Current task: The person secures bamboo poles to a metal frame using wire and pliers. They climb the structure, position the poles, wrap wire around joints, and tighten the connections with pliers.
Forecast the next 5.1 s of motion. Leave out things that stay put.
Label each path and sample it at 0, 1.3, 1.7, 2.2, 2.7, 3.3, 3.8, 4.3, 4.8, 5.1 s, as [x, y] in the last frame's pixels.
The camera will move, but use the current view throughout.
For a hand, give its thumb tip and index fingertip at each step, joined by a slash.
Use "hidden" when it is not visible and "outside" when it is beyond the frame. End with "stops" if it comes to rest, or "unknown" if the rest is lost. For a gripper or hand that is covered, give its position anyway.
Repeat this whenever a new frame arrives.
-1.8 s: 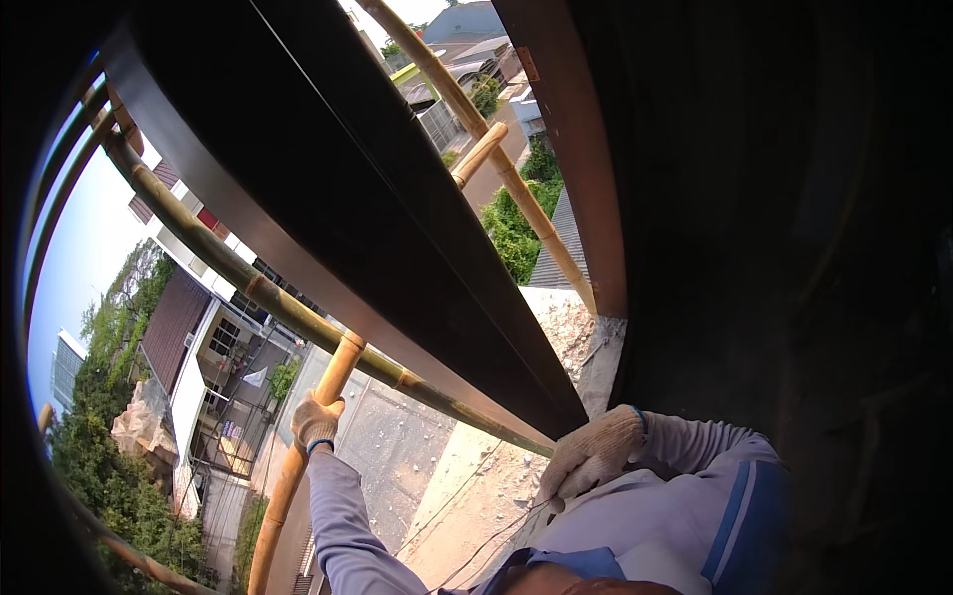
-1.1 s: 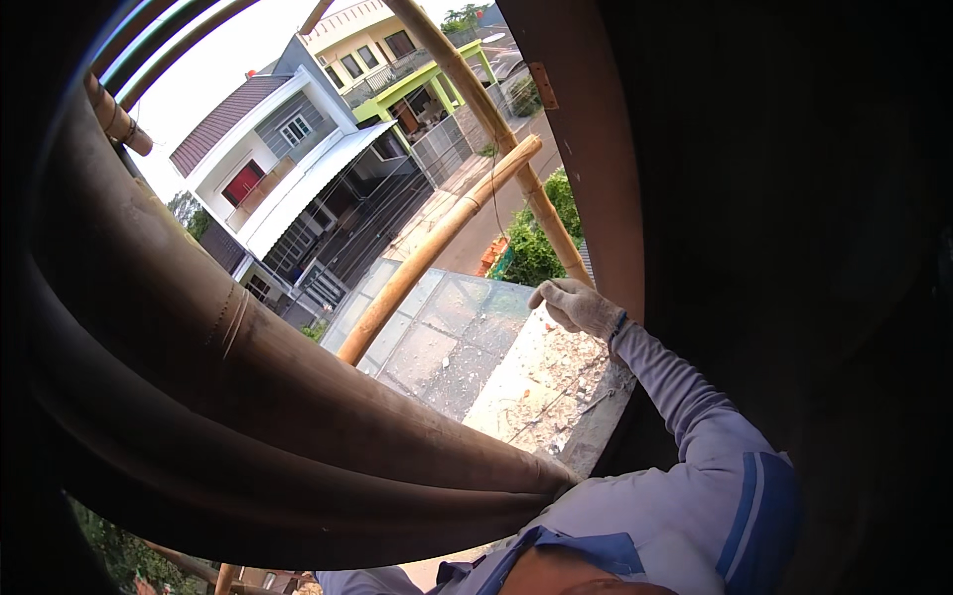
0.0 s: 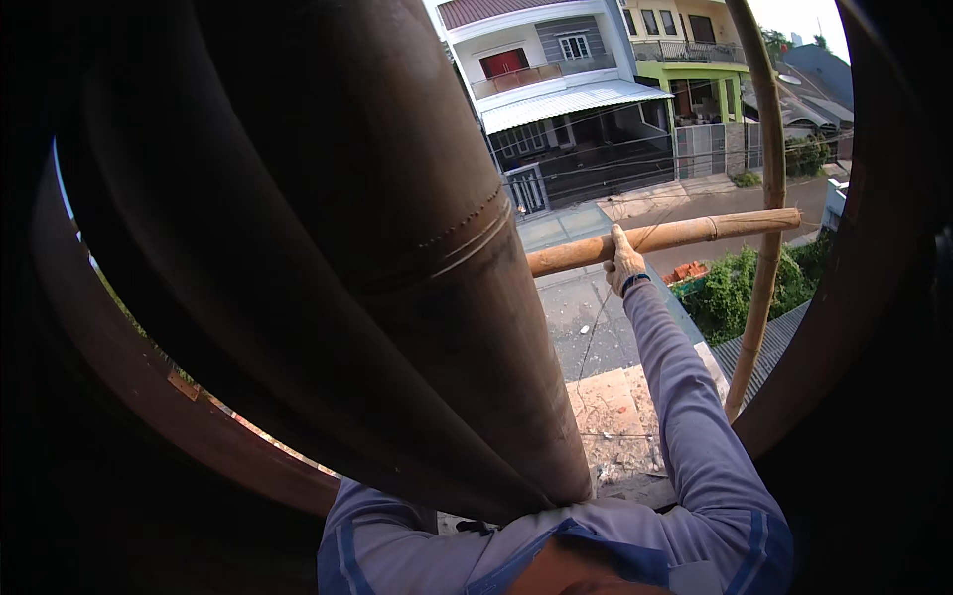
yellow-brown bamboo pole: [536, 263] [442, 279] [477, 261] [478, 257] [434, 284] [441, 279] [442, 280] [436, 285] stops
thin tie wire: [608, 297] hidden hidden hidden hidden hidden [494, 282] hidden hidden hidden
left hand: [432, 301]/[429, 283] [470, 282]/[468, 247] [462, 271]/[462, 221] [462, 263]/[469, 235] [471, 286]/[480, 253] [478, 280]/[481, 258] [481, 281]/[483, 260] [479, 287]/[479, 264] stops
right hand: [613, 228]/[607, 244] [599, 237]/[606, 242] [573, 226]/[575, 216] [525, 238]/[524, 230] [576, 241]/[575, 239] outside [488, 291]/[487, 286] [515, 257]/[525, 235] [487, 287]/[509, 243] [501, 283]/[512, 242]

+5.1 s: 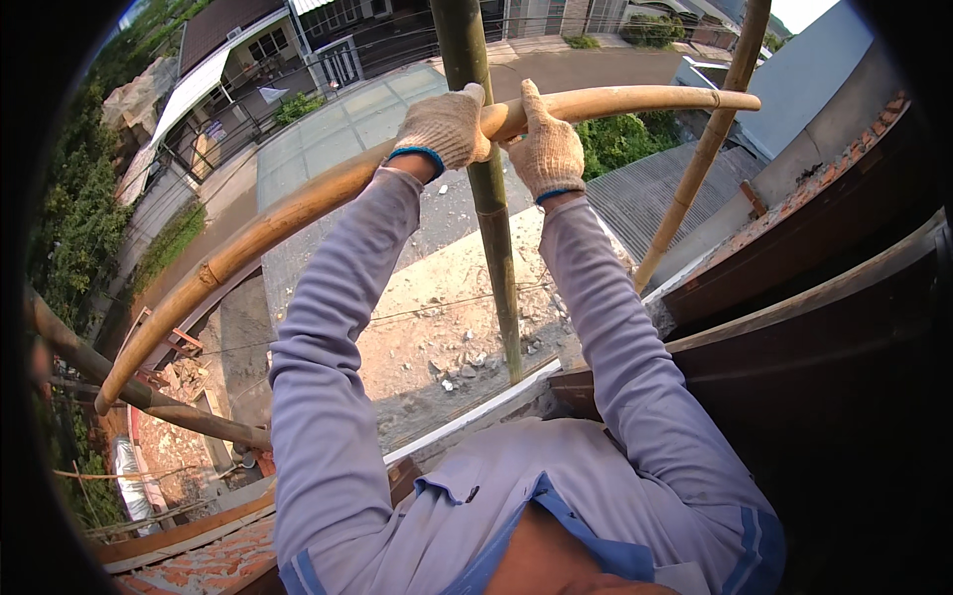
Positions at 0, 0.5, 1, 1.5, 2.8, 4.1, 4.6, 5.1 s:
yellow-brown bamboo pole: [387, 159] [399, 167] [421, 163] [403, 159] [416, 130] [410, 144] stops
thin tie wire: hidden [496, 118] [510, 81] [513, 92] hidden [541, 128] [536, 165] [543, 122]
left hand: [484, 149]/[473, 108] [430, 133]/[428, 123] [468, 87]/[480, 93] [450, 140]/[452, 134] [567, 167]/[558, 167] [526, 127]/[527, 95] [521, 133]/[532, 104] [528, 125]/[537, 102]
right hand: [508, 139]/[527, 86] [513, 142]/[533, 84] [509, 147]/[533, 87] [509, 147]/[538, 86] [533, 122]/[536, 76] [547, 125]/[544, 125] [544, 141]/[535, 138] [541, 124]/[545, 128]

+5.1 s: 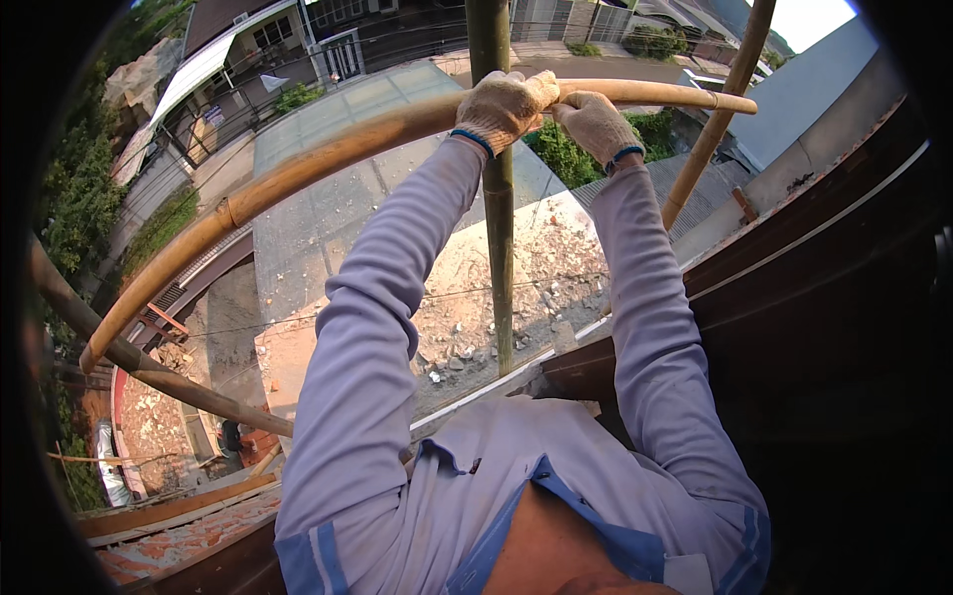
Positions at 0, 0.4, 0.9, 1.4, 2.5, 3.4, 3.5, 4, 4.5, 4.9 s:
yellow-brown bamboo pole: [435, 116] [434, 116] [424, 121] [426, 119] [424, 118] [411, 113] [404, 112] [401, 121] [404, 120] [409, 119]
left hand: [543, 108]/[553, 88] [533, 108]/[558, 80] [531, 119]/[540, 89] [534, 110]/[546, 92] [538, 101]/[540, 95] [578, 86]/[558, 91] [570, 82]/[556, 96] [573, 82]/[560, 96] [551, 103]/[551, 98] [551, 106]/[547, 95]
right hand: [555, 108]/[557, 114] [552, 113]/[552, 127] [560, 120]/[553, 129] [540, 123]/[526, 123] [560, 92]/[561, 90] [573, 98]/[577, 97] [577, 96]/[579, 105] [572, 109]/[580, 90] [573, 100]/[562, 106] [589, 110]/[595, 105]

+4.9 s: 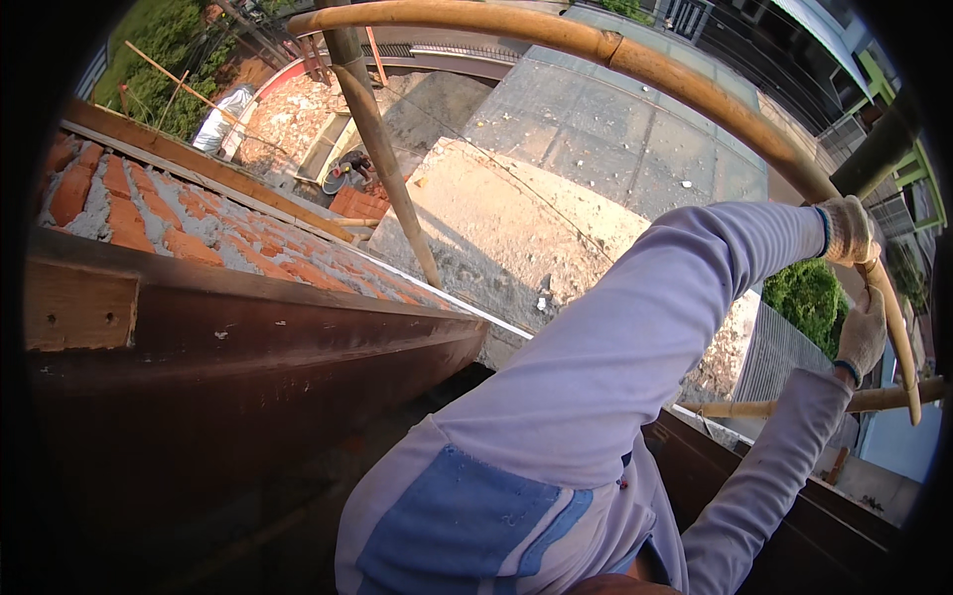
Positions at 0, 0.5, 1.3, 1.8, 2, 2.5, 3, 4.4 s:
yellow-brown bamboo pole: [771, 143] [784, 158] [797, 169] [795, 167] [800, 175] [798, 174] [781, 174] [781, 174]
left hand: [855, 260]/[859, 249] [858, 256]/[861, 248] [850, 260]/[864, 247] [854, 252]/[857, 245] [847, 247]/[863, 241] [833, 226]/[866, 223] [800, 265]/[837, 241] [329, 441]/[263, 403]
right hand: [867, 293]/[869, 292] [850, 293]/[841, 294] [857, 295]/[866, 296] [859, 257]/[854, 257] [841, 299]/[824, 272] [618, 465]/[607, 466] [602, 475]/[600, 471] [549, 350]/[535, 338]

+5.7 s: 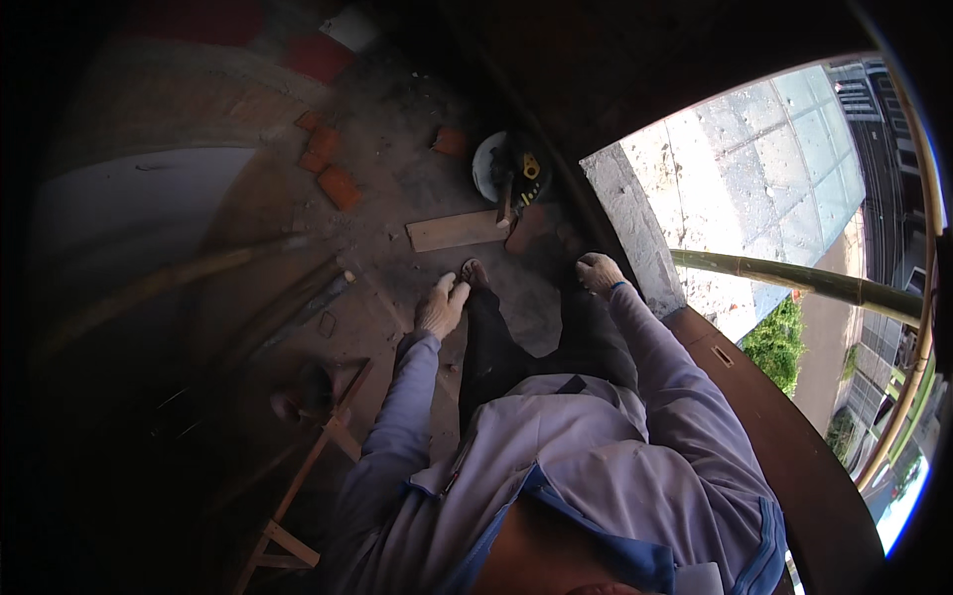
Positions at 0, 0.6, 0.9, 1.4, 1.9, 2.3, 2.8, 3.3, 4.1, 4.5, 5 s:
black pliers with yellow marks: hidden hidden hidden [493, 215] [644, 267] [806, 338] [672, 460] [818, 483] [883, 391] [886, 383] [886, 380]
left hand: [467, 283]/[451, 272] [487, 352]/[474, 335] [487, 345]/[475, 330] [475, 275]/[482, 267] [651, 265]/[658, 260] [804, 370]/[816, 351] [909, 306]/[936, 321] [905, 331]/[929, 354] [901, 326]/[920, 349] [907, 332]/[920, 350] [902, 325]/[918, 350]
right hand: [577, 266]/[576, 268] [504, 190]/[505, 179] [501, 182]/[508, 180] [523, 212]/[521, 224] [604, 329]/[630, 306] [757, 352]/[770, 328] [650, 470]/[654, 458] [796, 486]/[802, 473] [864, 411]/[861, 406] [869, 405]/[865, 396] [869, 399]/[861, 393]

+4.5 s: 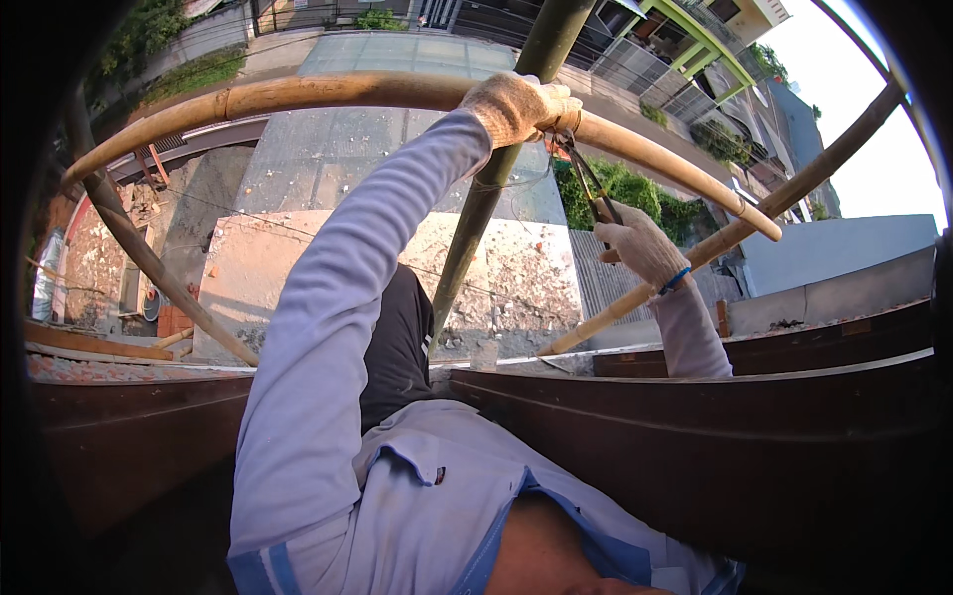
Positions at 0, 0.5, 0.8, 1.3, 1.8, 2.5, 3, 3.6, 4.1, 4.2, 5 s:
left hand: [538, 124]/[568, 101] [532, 128]/[571, 100] [531, 122]/[560, 102] [519, 129]/[548, 94] [591, 160]/[602, 188] [626, 161]/[629, 170] [595, 160]/[605, 184] [607, 152]/[618, 176] [605, 166]/[617, 188] [606, 164]/[620, 186] [535, 149]/[593, 112]
right hand: [598, 227]/[594, 219] [585, 230]/[580, 232] [568, 240]/[564, 237] [575, 240]/[555, 232] [596, 249]/[568, 247] [627, 196]/[625, 181] [601, 250]/[591, 244] [622, 212]/[618, 194] [609, 250]/[621, 221] [616, 245]/[632, 215] [604, 240]/[608, 238]

